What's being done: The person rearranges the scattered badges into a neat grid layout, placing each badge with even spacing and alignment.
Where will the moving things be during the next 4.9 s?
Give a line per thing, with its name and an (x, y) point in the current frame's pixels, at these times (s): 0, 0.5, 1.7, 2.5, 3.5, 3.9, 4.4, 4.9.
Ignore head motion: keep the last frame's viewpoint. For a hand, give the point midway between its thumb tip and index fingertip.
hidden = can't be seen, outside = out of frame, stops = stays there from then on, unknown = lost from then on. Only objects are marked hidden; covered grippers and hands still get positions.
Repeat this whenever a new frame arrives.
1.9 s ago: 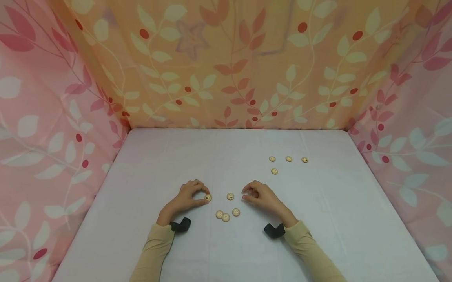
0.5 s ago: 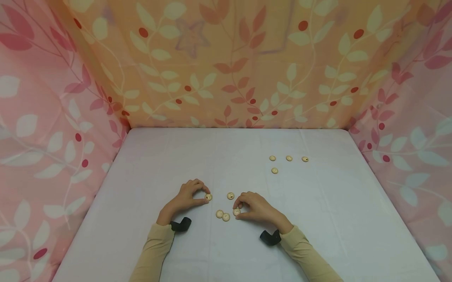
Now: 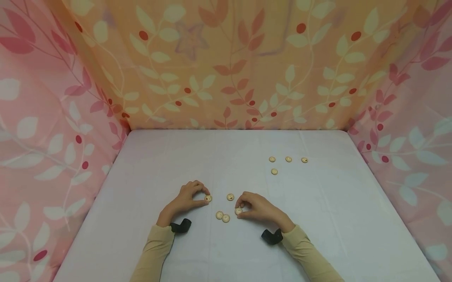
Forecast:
round cream badge: (238, 211) (246, 204) (271, 187) (286, 178) (293, 172) stops
right hand: (237, 214) (245, 207) (270, 189) (286, 178) (293, 172) (291, 172) (290, 174) (281, 179)

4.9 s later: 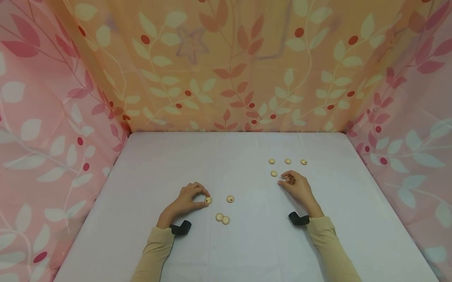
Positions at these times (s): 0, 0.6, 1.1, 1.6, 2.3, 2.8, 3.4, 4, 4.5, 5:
round cream badge with dark mark: (230, 199) (230, 199) (230, 199) (230, 199) (231, 199) (233, 199) (246, 192) (263, 186) (277, 182) (292, 179)
right hand: (280, 181) (262, 187) (248, 192) (236, 198) (228, 202) (231, 201) (244, 194) (263, 187) (277, 184) (292, 180)

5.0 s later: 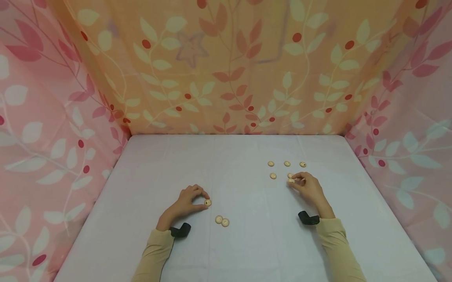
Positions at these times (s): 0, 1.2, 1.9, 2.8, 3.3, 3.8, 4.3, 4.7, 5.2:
round cream badge with dark mark: (291, 181) (306, 178) stops
right hand: (291, 182) (308, 177) (306, 177) (284, 184) (269, 188) (254, 193) (239, 201) (229, 213) (223, 224)

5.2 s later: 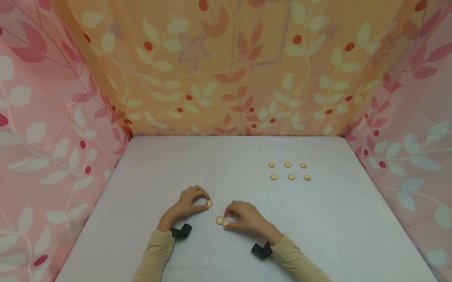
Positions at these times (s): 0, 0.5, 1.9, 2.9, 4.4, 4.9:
round cream badge: (226, 223) (226, 223) (249, 201) (272, 194) (278, 192) (278, 192)
right hand: (224, 224) (224, 226) (248, 203) (271, 196) (274, 193) (257, 197)

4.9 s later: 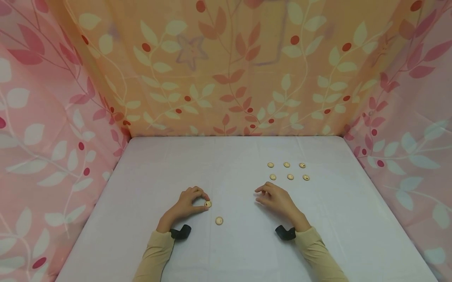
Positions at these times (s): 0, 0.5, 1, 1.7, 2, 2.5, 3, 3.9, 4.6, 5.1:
round cream badge: (219, 221) (219, 221) (219, 221) (218, 222) (219, 221) (224, 218) (236, 209) (266, 196) (283, 191) (291, 192)
right hand: (256, 197) (240, 204) (225, 217) (215, 225) (216, 224) (221, 221) (234, 212) (264, 197) (282, 192) (289, 193)

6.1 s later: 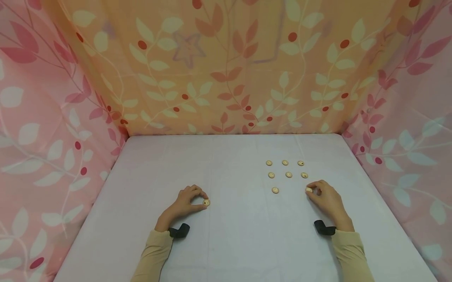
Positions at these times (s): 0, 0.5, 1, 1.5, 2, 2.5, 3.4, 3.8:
round cream badge with dark mark: (206, 202) (206, 202) (207, 201) (212, 196) (230, 194) (245, 193) (270, 195) (275, 193)
left hand: (205, 205) (205, 205) (206, 203) (212, 197) (229, 196) (244, 195) (271, 196) (276, 196)

